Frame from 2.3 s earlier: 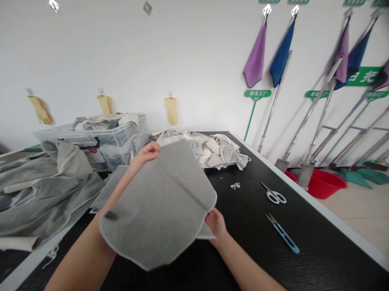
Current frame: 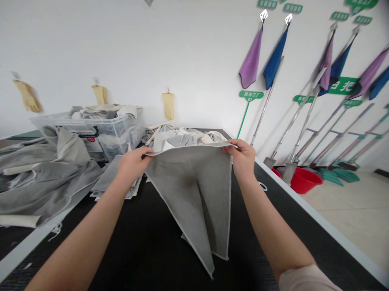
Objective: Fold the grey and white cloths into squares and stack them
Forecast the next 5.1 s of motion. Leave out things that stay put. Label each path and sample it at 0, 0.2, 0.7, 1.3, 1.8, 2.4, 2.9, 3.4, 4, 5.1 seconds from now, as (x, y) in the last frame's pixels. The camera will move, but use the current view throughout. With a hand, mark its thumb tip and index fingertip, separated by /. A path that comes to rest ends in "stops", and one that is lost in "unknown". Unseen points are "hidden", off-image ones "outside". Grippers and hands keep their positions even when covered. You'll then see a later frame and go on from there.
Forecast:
grey hemmed cloth: (196, 190) (190, 184) (174, 129) (181, 234) (182, 216) (181, 203) (182, 203) (183, 201) (183, 197) (184, 196)
left hand: (151, 156)/(153, 153) (147, 138)/(148, 136) (82, 83)/(89, 78) outside (146, 208)/(137, 217) (161, 182)/(160, 185) (158, 181)/(156, 184) (160, 180)/(155, 180) (160, 175)/(157, 171) (131, 172)/(131, 168)
right hand: (226, 145)/(225, 143) (226, 135)/(225, 136) (258, 108)/(257, 104) (233, 283)/(231, 287) (228, 215)/(229, 220) (206, 183)/(208, 187) (207, 182)/(209, 187) (207, 183)/(209, 181) (207, 178)/(209, 176) (241, 175)/(240, 178)

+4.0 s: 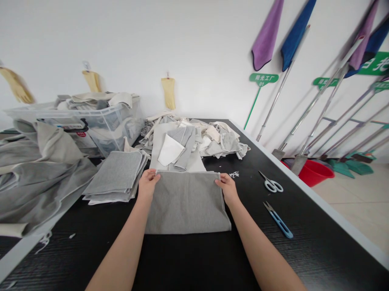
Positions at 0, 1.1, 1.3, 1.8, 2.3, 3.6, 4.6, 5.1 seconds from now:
grey hemmed cloth: (188, 202) (190, 225) (194, 241) (188, 241) (184, 241) (187, 225) (185, 223) (187, 220)
left hand: (160, 176)/(156, 171) (114, 186)/(113, 181) (145, 189)/(145, 193) (159, 202)/(160, 196) (189, 205)/(189, 196) (171, 201)/(164, 187) (170, 208)/(172, 199) (170, 208)/(171, 194)
right hand: (215, 180)/(217, 177) (272, 190)/(271, 194) (241, 190)/(241, 195) (223, 201)/(220, 197) (204, 276)/(194, 248) (220, 216)/(227, 203) (209, 211)/(211, 193) (210, 209)/(212, 193)

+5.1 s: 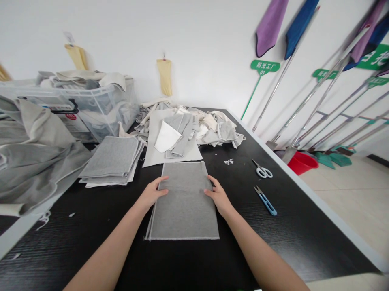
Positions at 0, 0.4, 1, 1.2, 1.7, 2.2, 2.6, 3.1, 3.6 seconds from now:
grey hemmed cloth: (184, 200) (184, 198) (186, 185) (183, 198) (177, 211) (173, 222) (174, 223) (175, 229) (173, 211)
left hand: (168, 190)/(168, 178) (164, 181)/(164, 175) (155, 170)/(154, 167) (154, 172)/(154, 167) (158, 178)/(154, 179) (161, 186)/(166, 185) (163, 186)/(164, 183) (166, 188)/(168, 184) (173, 209)/(177, 201)
right hand: (205, 190)/(208, 177) (212, 184)/(213, 173) (222, 180)/(223, 179) (227, 185)/(227, 187) (209, 203)/(209, 204) (202, 235)/(208, 239) (196, 212)/(195, 214) (188, 229)/(180, 209) (188, 231)/(187, 231)

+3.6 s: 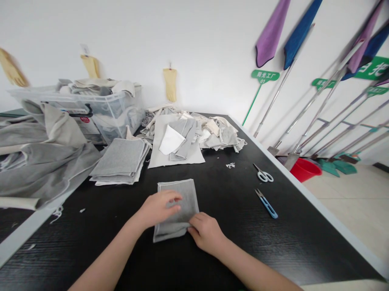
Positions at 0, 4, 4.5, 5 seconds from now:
grey hemmed cloth: (177, 209) hidden hidden (126, 153)

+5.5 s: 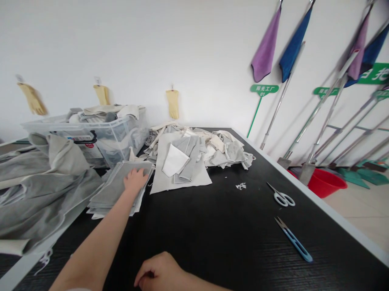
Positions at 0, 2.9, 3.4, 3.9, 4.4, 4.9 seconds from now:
light grey hemmed cloth: (190, 158) (185, 159) (177, 149) (169, 175) (158, 212) (165, 212)
left hand: (148, 174)/(146, 169) (173, 167)/(174, 167) (165, 129)/(166, 130) unknown
right hand: (145, 281)/(133, 285) (146, 283)/(134, 284) (158, 262)/(146, 262) (193, 234)/(177, 215) (173, 263)/(168, 250) (216, 214)/(212, 215)

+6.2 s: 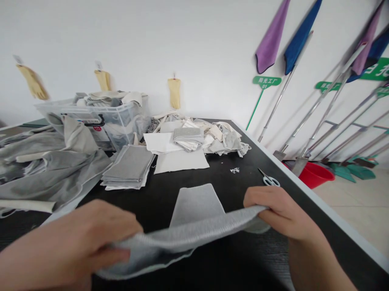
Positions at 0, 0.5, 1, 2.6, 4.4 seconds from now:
light grey hemmed cloth: (193, 222) (185, 118) (187, 197) (187, 207) (191, 236)
right hand: (252, 202)/(247, 212) (242, 102)/(238, 99) (239, 221)/(228, 221) (263, 240)/(259, 235) (264, 287)/(259, 289)

